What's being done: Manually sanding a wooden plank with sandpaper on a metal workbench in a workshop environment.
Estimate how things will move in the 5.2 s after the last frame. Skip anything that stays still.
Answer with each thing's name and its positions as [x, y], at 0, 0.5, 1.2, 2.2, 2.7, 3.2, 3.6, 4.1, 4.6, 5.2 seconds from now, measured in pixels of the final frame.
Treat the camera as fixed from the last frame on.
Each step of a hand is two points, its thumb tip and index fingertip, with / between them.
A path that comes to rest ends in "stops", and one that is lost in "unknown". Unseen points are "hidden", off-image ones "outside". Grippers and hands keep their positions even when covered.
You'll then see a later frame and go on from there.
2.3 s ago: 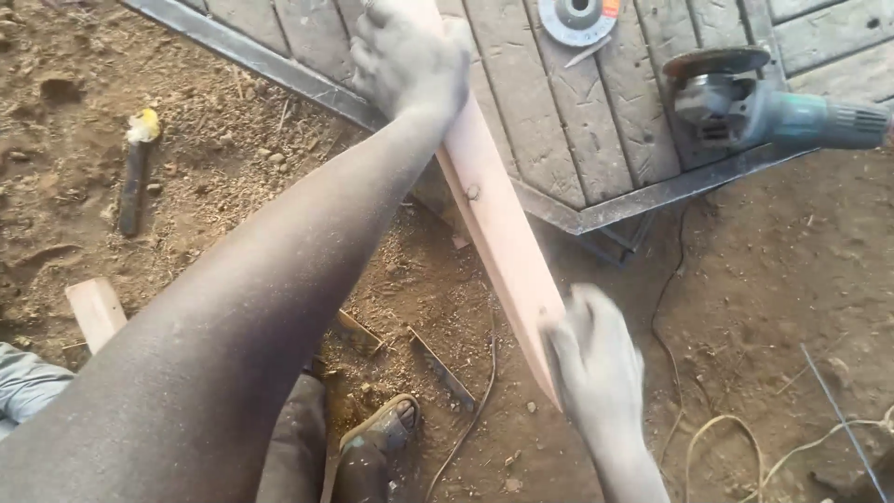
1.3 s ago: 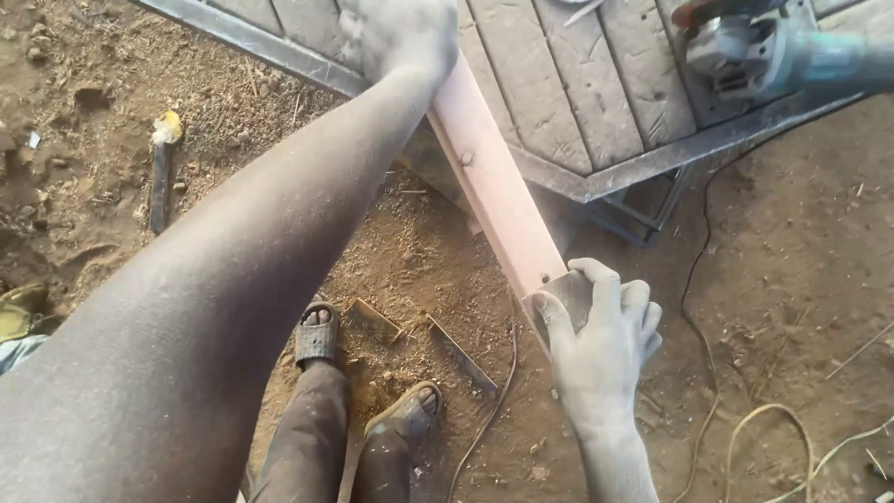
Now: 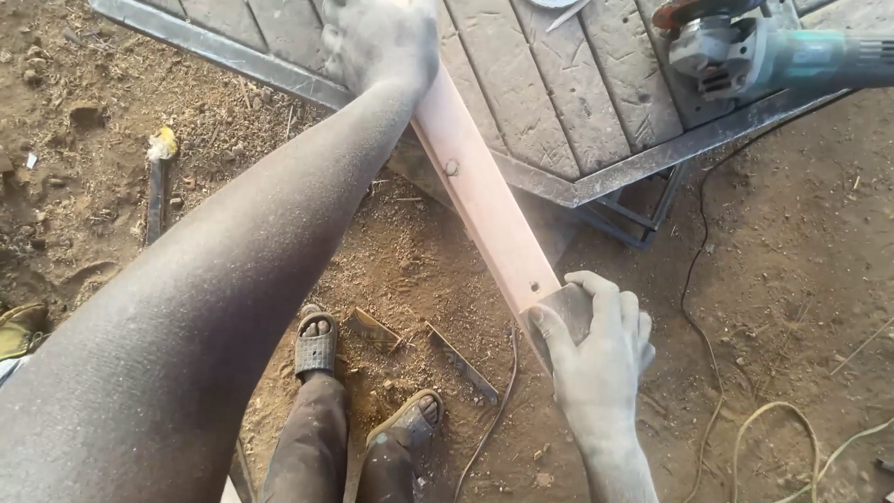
long pale wooden plank: [458, 140] [457, 146] [448, 147] [434, 66] [404, 24] [400, 28] [401, 22] outside stops
folded gray sandpaper: [562, 313] [593, 363] [570, 340] [472, 135] [494, 161] [476, 129] [467, 124] [424, 26] stops
left hand: [410, 3]/outside outside [390, 19]/[376, 18] outside outside outside outside outside outside outside
right hand: [538, 310]/[570, 281] [574, 344]/[593, 323] [557, 324]/[575, 297] [473, 102]/[494, 89] [466, 146]/[504, 127] [451, 98]/[487, 94] [447, 89]/[469, 106] outside outside outside

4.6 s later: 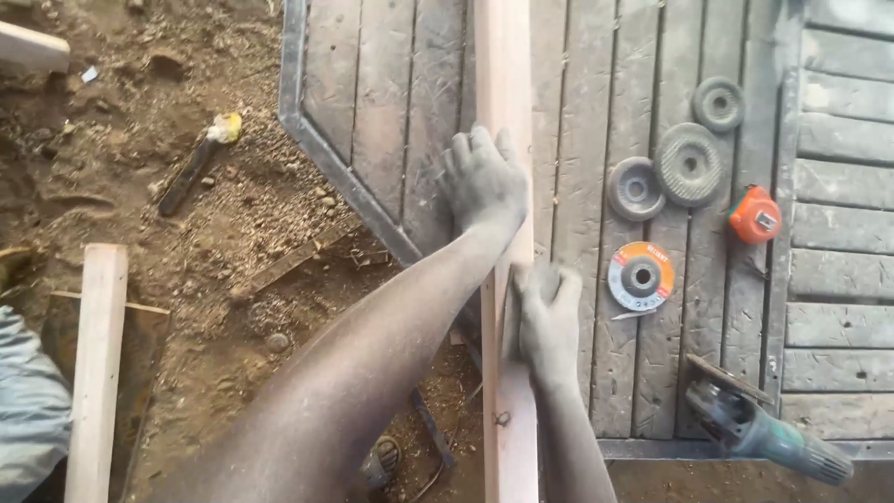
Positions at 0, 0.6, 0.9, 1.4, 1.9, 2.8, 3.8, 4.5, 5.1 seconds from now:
long pale wooden plank: [518, 246] [517, 248] [518, 249] [521, 245] [522, 237] [515, 259] [510, 261] [511, 252] [512, 199]
folded gray sandpaper: [531, 293] [531, 296] [532, 299] [532, 287] [535, 270] [546, 487] [517, 390] [517, 337] [518, 409]
left hand: [503, 131]/[484, 134] [502, 128]/[482, 126] [505, 132]/[484, 131] [506, 129]/[488, 131] [506, 129]/[485, 129] [504, 126]/[489, 132] [502, 123]/[485, 122] [505, 123]/[482, 130] [497, 38]/[478, 56]
right hand: [528, 264]/[550, 270] [520, 274]/[558, 271] [520, 271]/[558, 275] [524, 267]/[559, 266] [525, 244]/[558, 244] [559, 476]/[570, 447] [520, 381]/[563, 362] [522, 320]/[562, 302] [510, 407]/[552, 378]

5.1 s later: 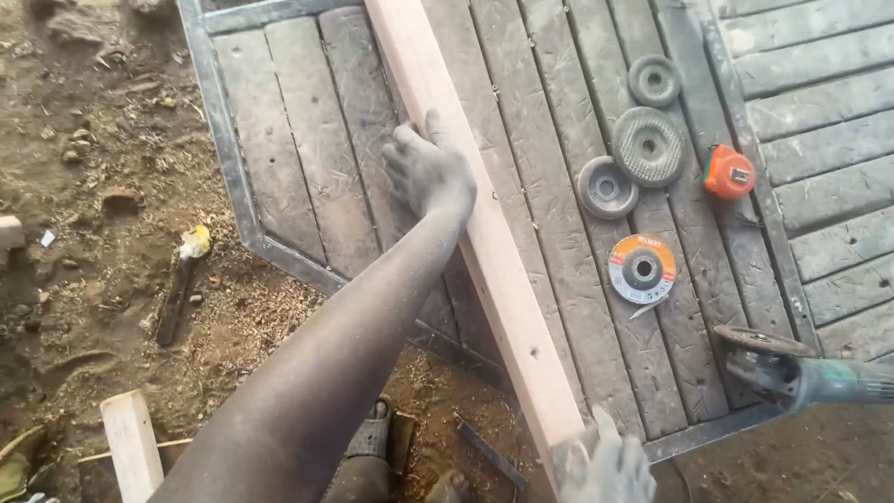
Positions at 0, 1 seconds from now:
long pale wooden plank: [494, 251] [480, 239]
folded gray sandpaper: [573, 454] [505, 281]
left hand: [427, 115]/[415, 132] [492, 301]/[496, 323]
right hand: [565, 456]/[594, 409] [501, 279]/[525, 246]

